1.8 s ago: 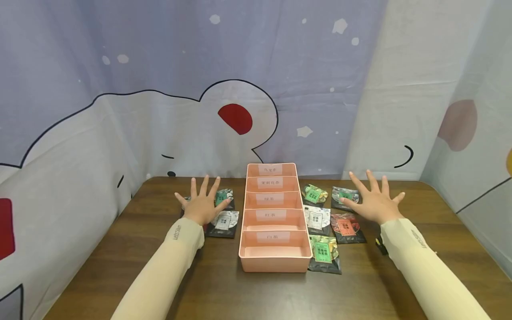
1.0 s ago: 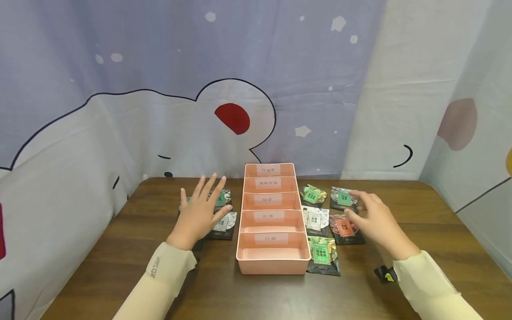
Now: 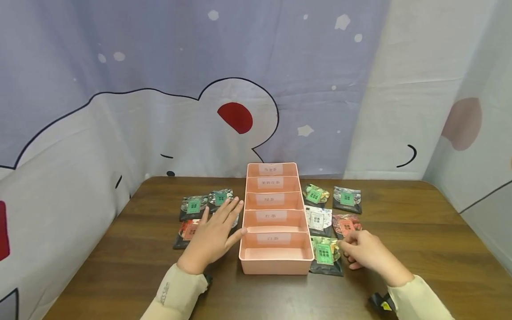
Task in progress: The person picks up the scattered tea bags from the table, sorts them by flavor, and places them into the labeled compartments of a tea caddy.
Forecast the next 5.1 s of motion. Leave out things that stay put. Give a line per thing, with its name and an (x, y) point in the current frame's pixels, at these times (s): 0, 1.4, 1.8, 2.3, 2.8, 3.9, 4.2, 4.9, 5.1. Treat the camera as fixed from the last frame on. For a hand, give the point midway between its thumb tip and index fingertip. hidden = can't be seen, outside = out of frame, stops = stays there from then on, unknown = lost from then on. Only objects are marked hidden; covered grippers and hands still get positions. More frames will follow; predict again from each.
green and yellow tea bag: (325, 255) (323, 252) (327, 244) (330, 231) (331, 215) (317, 177) (311, 169) (292, 163) (288, 162)
right hand: (336, 246) (328, 245) (334, 237) (337, 225) (340, 210) (328, 174) (320, 167) (301, 159) (297, 157)

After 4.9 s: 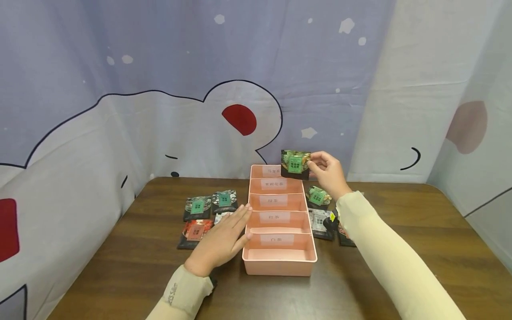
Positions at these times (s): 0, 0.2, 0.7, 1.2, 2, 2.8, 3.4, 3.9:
green and yellow tea bag: (295, 164) (291, 163) (286, 160) (283, 166) (284, 172) stops
right hand: (304, 160) (300, 159) (296, 156) (293, 163) (293, 173) (293, 177) (301, 172) (313, 182)

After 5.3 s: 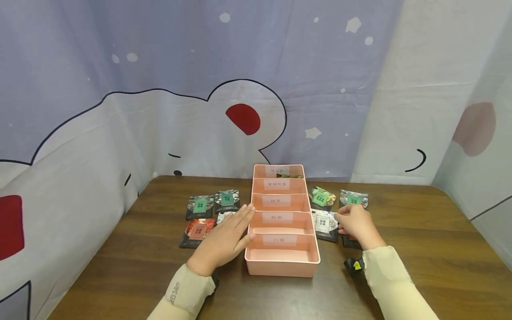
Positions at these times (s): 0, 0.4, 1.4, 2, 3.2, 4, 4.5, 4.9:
white and black tea bag: (324, 224) (324, 224) (321, 220) (323, 219) (328, 200) (329, 195) (321, 195) (316, 202)
right hand: (333, 214) (333, 215) (327, 214) (328, 213) (341, 199) (342, 189) (336, 191) (333, 201)

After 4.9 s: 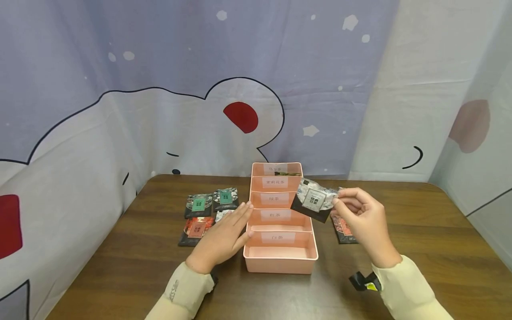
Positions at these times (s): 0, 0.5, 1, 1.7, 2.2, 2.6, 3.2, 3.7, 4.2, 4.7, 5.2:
white and black tea bag: (314, 200) (301, 220) (297, 236) (294, 253) (293, 246) stops
right hand: (330, 198) (317, 214) (311, 226) (307, 246) (307, 250) (311, 237) (323, 205) (330, 193) (330, 193) (326, 194) (322, 191)

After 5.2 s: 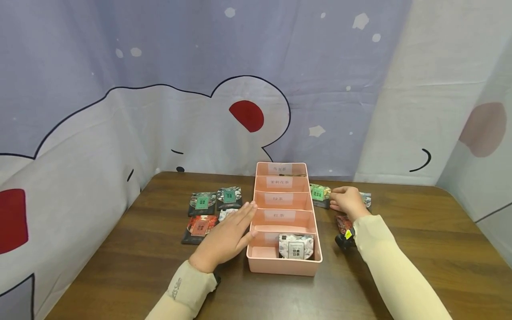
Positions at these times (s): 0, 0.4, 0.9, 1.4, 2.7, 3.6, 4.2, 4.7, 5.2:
green and yellow tea bag: (319, 196) (320, 193) (321, 191) (323, 187) (325, 167) (305, 154) (295, 163) (294, 169) (292, 173)
right hand: (327, 192) (326, 191) (326, 189) (330, 188) (335, 167) (314, 156) (303, 164) (304, 173) (304, 174)

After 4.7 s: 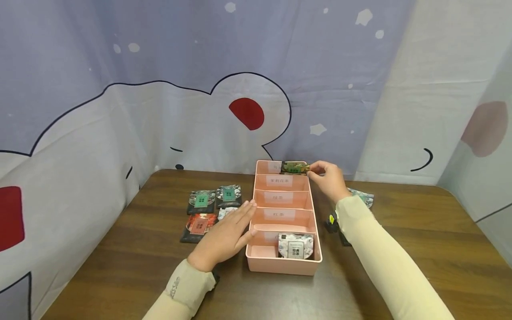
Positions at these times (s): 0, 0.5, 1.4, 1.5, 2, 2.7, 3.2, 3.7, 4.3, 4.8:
right hand: (304, 171) (304, 173) (332, 178) (339, 180) (362, 184) (370, 201) (367, 204) (366, 203) (361, 195) (359, 191)

